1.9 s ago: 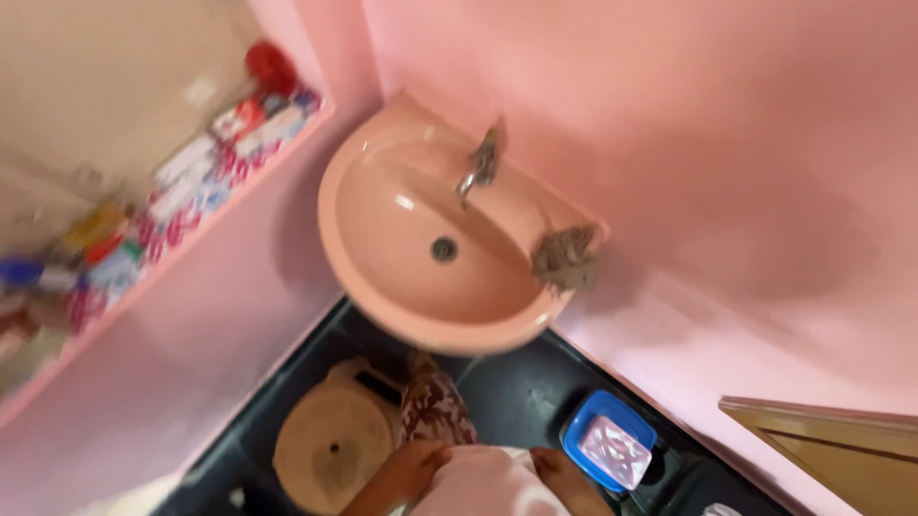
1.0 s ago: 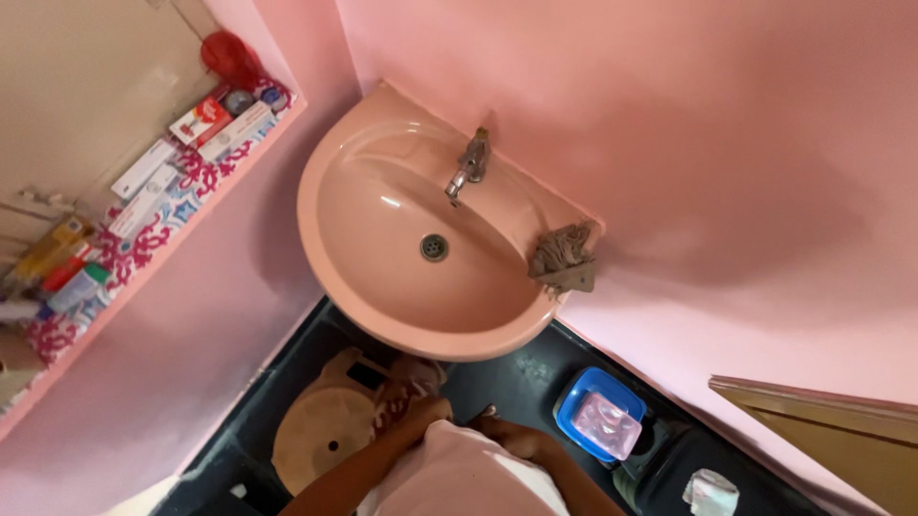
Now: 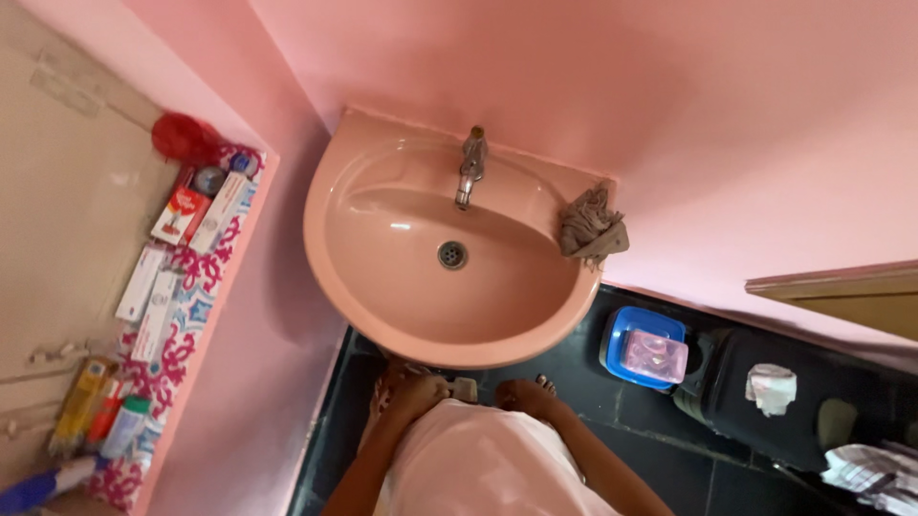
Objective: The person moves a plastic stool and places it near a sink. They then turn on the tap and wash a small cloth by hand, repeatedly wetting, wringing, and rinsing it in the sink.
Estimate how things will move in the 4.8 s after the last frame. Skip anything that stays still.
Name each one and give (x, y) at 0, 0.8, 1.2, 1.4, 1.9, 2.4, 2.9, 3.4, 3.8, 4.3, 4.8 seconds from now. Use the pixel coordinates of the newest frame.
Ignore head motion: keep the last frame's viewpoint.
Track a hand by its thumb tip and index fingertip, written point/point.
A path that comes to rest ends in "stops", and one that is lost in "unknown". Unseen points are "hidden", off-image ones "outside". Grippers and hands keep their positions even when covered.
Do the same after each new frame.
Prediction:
beige plastic stool: (456, 396) (438, 409) (432, 411) (428, 410) (431, 404) (439, 378) (434, 376) (434, 376) (434, 376) hidden hidden
left hand: (445, 393)/(441, 388) (418, 280)/(423, 255) (414, 298)/(433, 262) (415, 296)/(437, 258) (406, 288)/(444, 260) (411, 299)/(441, 264) (411, 299)/(431, 267) (440, 291)/(447, 271) (443, 183)/(452, 165) (433, 185)/(435, 154) (441, 191)/(443, 156)
right hand: (504, 408)/(501, 393) (435, 382)/(450, 370) (419, 366)/(431, 360) (425, 362)/(437, 356) (447, 358)/(455, 354) (449, 341)/(453, 338) (501, 339)/(503, 333) (588, 327)/(589, 323) (542, 252)/(571, 217) (543, 254)/(561, 225) (544, 255)/(560, 226)

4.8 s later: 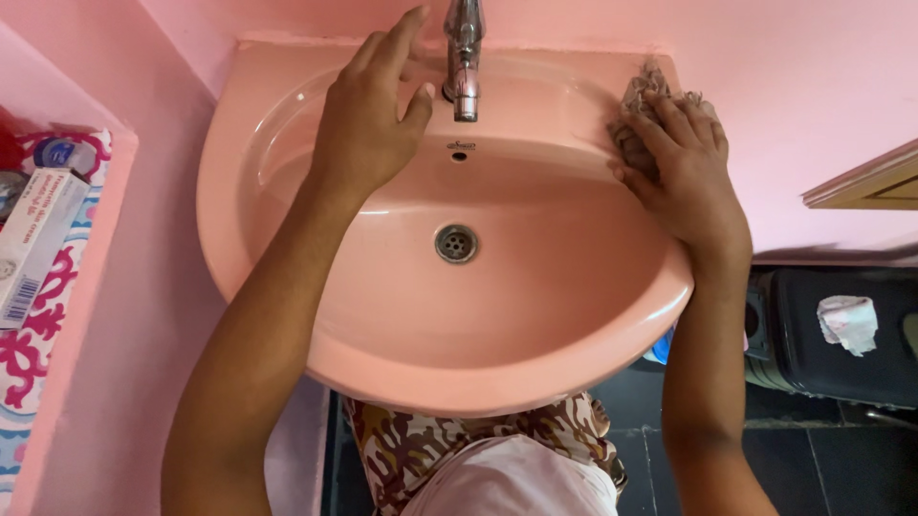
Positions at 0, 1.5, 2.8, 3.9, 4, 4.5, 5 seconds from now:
small brown cloth: (653, 122) (653, 122) (653, 122) (643, 117) (643, 117) (594, 222) (314, 495)
left hand: (428, 92)/(420, 5) (421, 107)/(430, 25) (429, 125)/(428, 50) (437, 97)/(453, 18) (437, 95)/(455, 16) (405, 133)/(412, 105) (311, 513)/(300, 444)
right hand: (614, 170)/(630, 112) (490, 456)/(479, 449) (494, 448)/(479, 441) (636, 160)/(650, 96) (647, 149)/(655, 97) (593, 256)/(621, 193) (318, 515)/(295, 463)

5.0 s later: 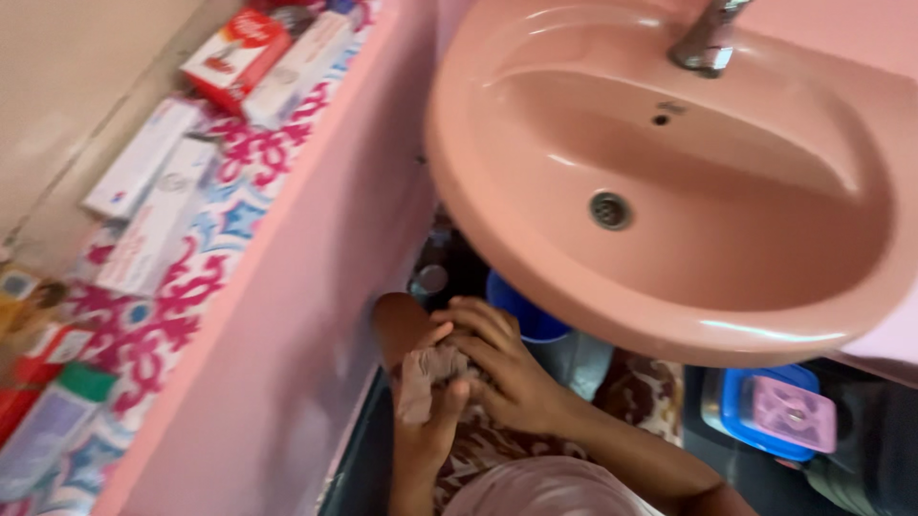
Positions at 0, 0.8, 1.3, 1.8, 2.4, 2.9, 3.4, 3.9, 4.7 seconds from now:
small brown cloth: (433, 378) (448, 328) (461, 311) (473, 311) (486, 302) (490, 313) (490, 312) (607, 326) (896, 359)
left hand: (459, 376)/(447, 323) (462, 329)/(463, 314) (472, 309)/(474, 301) (485, 313)/(485, 299) (498, 302)/(502, 282) (504, 302)/(510, 278) (505, 302)/(509, 281) (523, 324)/(521, 334) (714, 442)/(724, 420)
right hand: (465, 381)/(444, 334) (528, 189)/(536, 191) (548, 206)/(554, 205) (572, 264)/(575, 263) (603, 300)/(606, 297) (603, 309)/(606, 305) (595, 325)/(599, 321) (544, 353)/(545, 344) (901, 376)/outside

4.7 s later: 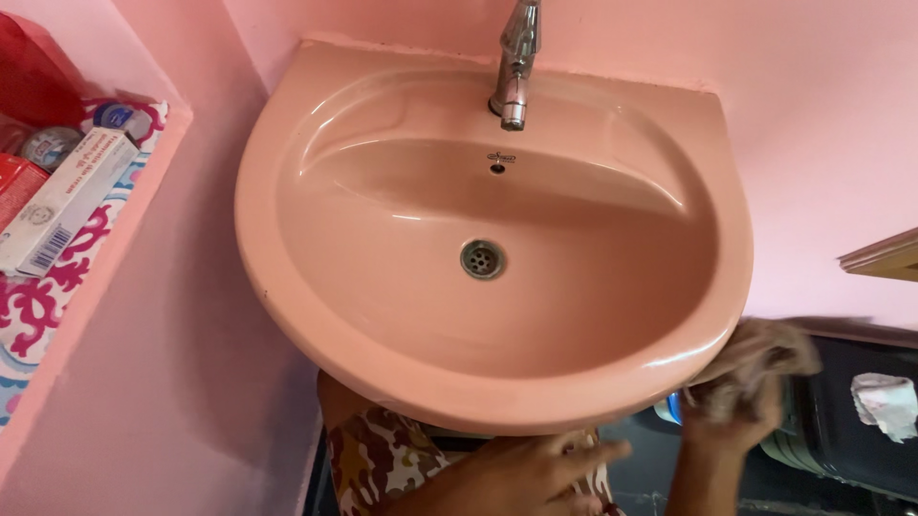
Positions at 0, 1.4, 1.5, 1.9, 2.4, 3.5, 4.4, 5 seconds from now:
small brown cloth: (753, 365) (512, 229) (508, 230) (507, 231) (498, 184) (510, 215) (514, 167) (486, 194)
chrome tap handle: hidden (524, 3) (525, 4) (523, 5) (523, 10) (523, 20) (525, 19) (540, 23)
left hand: outside/(593, 486) (531, 37)/(528, 28) (531, 36)/(528, 28) (496, 54)/outside (487, 64)/(522, 17) (486, 77)/(531, 13) (485, 79)/(532, 7) (495, 90)/(557, 9)
right hand: (765, 377)/(783, 376) (502, 211)/(499, 191) (498, 215)/(492, 181) (501, 218)/(493, 184) (517, 177)/(504, 153) (517, 210)/(493, 172) (538, 163)/(532, 139) (504, 191)/(497, 163)

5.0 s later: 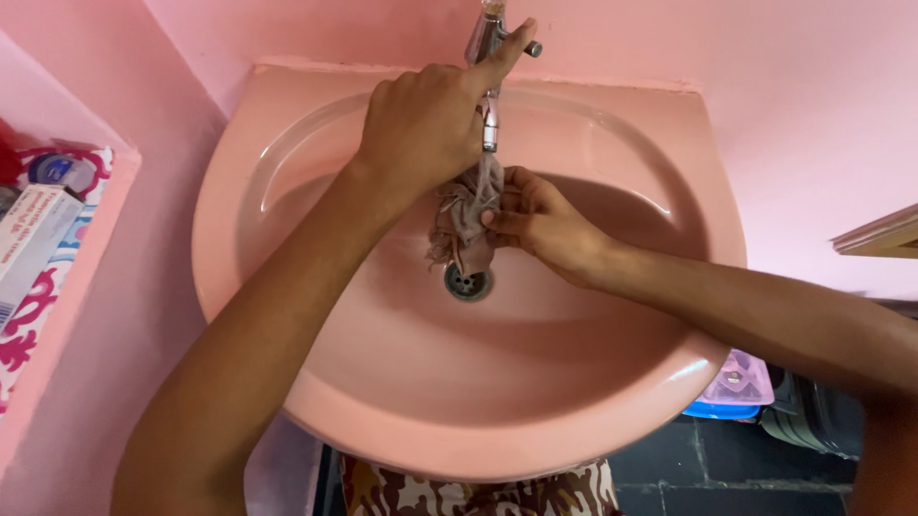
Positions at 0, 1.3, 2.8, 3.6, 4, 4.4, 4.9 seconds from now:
small brown cloth: (468, 218) (477, 200) (497, 209) (505, 227) (520, 230) (530, 248) (542, 223)
chrome tap handle: (511, 37) (509, 40) (491, 52) stops
left hand: (468, 110)/(528, 21) (477, 103)/(520, 27) (446, 102)/(497, 40) (442, 109)/(484, 54) (444, 110)/(484, 60) (438, 118)/(488, 38) (437, 119)/(490, 34)
right hand: (486, 216)/(476, 184) (499, 198)/(485, 153) (495, 184)/(486, 178) (494, 210)/(483, 197) (483, 210)/(506, 240) (488, 198)/(528, 254) (504, 173)/(517, 218)

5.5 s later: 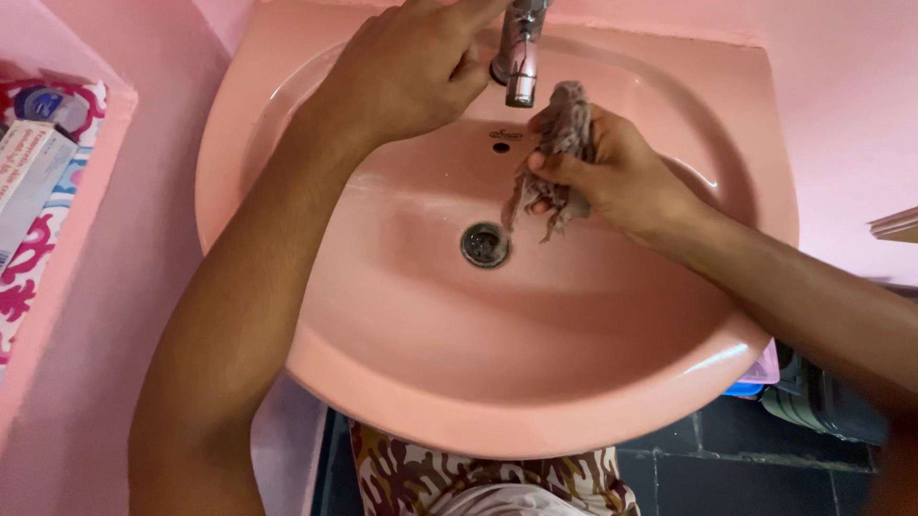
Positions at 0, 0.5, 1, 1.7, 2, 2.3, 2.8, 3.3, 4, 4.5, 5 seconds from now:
small brown cloth: (555, 158) (587, 138) (600, 169) (606, 197) (575, 185) (543, 166) (541, 207) (551, 199) (596, 190) (610, 184) (608, 196)
chrome tap handle: (528, 7) hidden hidden hidden hidden hidden hidden outside stops
left hand: (468, 60)/outside (466, 63)/(488, 43) (470, 67)/(488, 40) (463, 71)/(476, 46) (463, 71)/(470, 54) (463, 66)/(477, 45) (468, 70)/(490, 37) (466, 72)/outside (464, 75)/outside stops
right hand: (534, 161)/(528, 137) (553, 148)/(550, 95) (603, 115)/(580, 167) (570, 149)/(592, 210) (541, 154)/(559, 189) (515, 224)/(520, 145) (521, 211)/(512, 165) (540, 198)/(503, 139) (549, 201)/(567, 215) (567, 166)/(596, 215) (564, 176)/(591, 222)

